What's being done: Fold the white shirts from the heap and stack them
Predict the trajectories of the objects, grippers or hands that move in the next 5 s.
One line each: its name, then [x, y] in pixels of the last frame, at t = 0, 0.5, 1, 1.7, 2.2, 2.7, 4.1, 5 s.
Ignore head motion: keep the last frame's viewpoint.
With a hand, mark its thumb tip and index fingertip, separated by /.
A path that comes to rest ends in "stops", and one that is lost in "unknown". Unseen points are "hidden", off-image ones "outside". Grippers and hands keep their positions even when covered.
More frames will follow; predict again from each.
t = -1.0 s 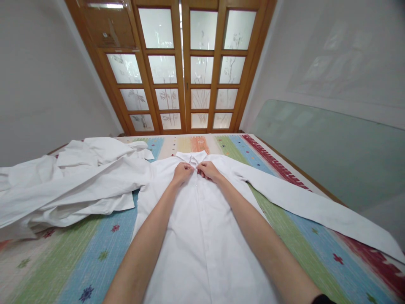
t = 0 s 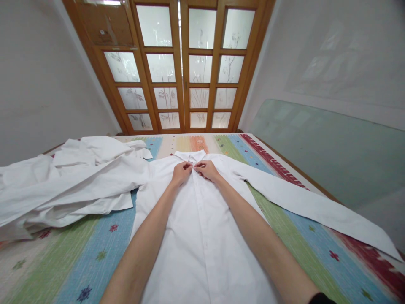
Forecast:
left hand: [192, 167]/[193, 168] [190, 167]/[193, 167] [192, 169]/[192, 164] [192, 171]/[193, 167] [192, 172]/[194, 168] [190, 169]/[193, 167] [182, 175]/[185, 175] [189, 184]/[192, 186]
right hand: [194, 169]/[194, 169] [193, 168]/[194, 169] [194, 169]/[194, 169] [196, 167]/[193, 169] [195, 169]/[194, 171] [194, 168]/[194, 171] [203, 172]/[200, 172] [198, 182]/[198, 187]

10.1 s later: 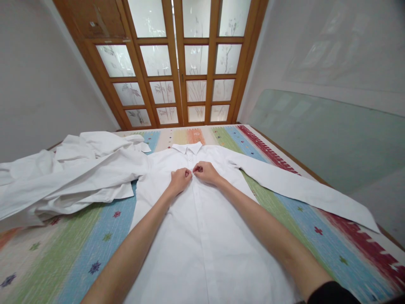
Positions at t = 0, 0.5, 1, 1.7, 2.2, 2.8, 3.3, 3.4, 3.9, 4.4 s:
left hand: [190, 174]/[191, 177] [189, 174]/[191, 177] [189, 174]/[191, 177] [189, 174]/[190, 177] [189, 175]/[191, 174] [186, 177]/[190, 174] [183, 173]/[186, 172] [183, 173]/[186, 172] [181, 172]/[184, 172] [189, 192]/[193, 192]
right hand: [196, 173]/[192, 173] [194, 175]/[193, 175] [194, 175]/[194, 175] [194, 175]/[194, 175] [196, 173]/[193, 173] [194, 173]/[193, 174] [193, 195]/[200, 196] [196, 196]/[201, 198] [194, 196]/[199, 194] [198, 200]/[201, 199]

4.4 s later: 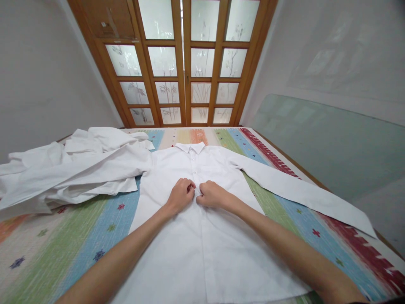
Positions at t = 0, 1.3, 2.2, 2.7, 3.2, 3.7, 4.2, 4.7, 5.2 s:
left hand: [191, 188]/[195, 189] [199, 194]/[201, 193] [197, 191]/[197, 193] [196, 190]/[198, 194] [197, 189]/[197, 191] [196, 190]/[192, 188] [196, 190]/[190, 188] [195, 190]/[193, 188] [196, 193]/[199, 192]
right hand: [199, 197]/[202, 196] [204, 190]/[206, 193] [204, 193]/[202, 191] [203, 190]/[202, 192] [200, 193]/[201, 193] [198, 193]/[199, 193] [200, 192]/[198, 192] [198, 193]/[196, 193] [203, 193]/[201, 193]

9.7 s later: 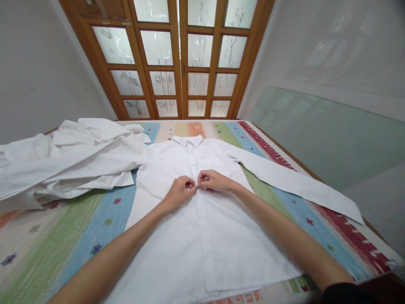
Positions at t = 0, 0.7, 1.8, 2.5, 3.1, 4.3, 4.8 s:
left hand: [195, 188]/[195, 188] [195, 184]/[196, 186] [192, 184]/[192, 187] [193, 183]/[196, 171] [192, 184]/[196, 176] [196, 195]/[201, 187] [197, 203]/[200, 187]
right hand: [199, 187]/[199, 185] [197, 186]/[198, 184] [198, 187]/[197, 186] [201, 188]/[202, 188] [226, 196]/[230, 200] [238, 229]/[241, 229] [197, 255]/[210, 248]

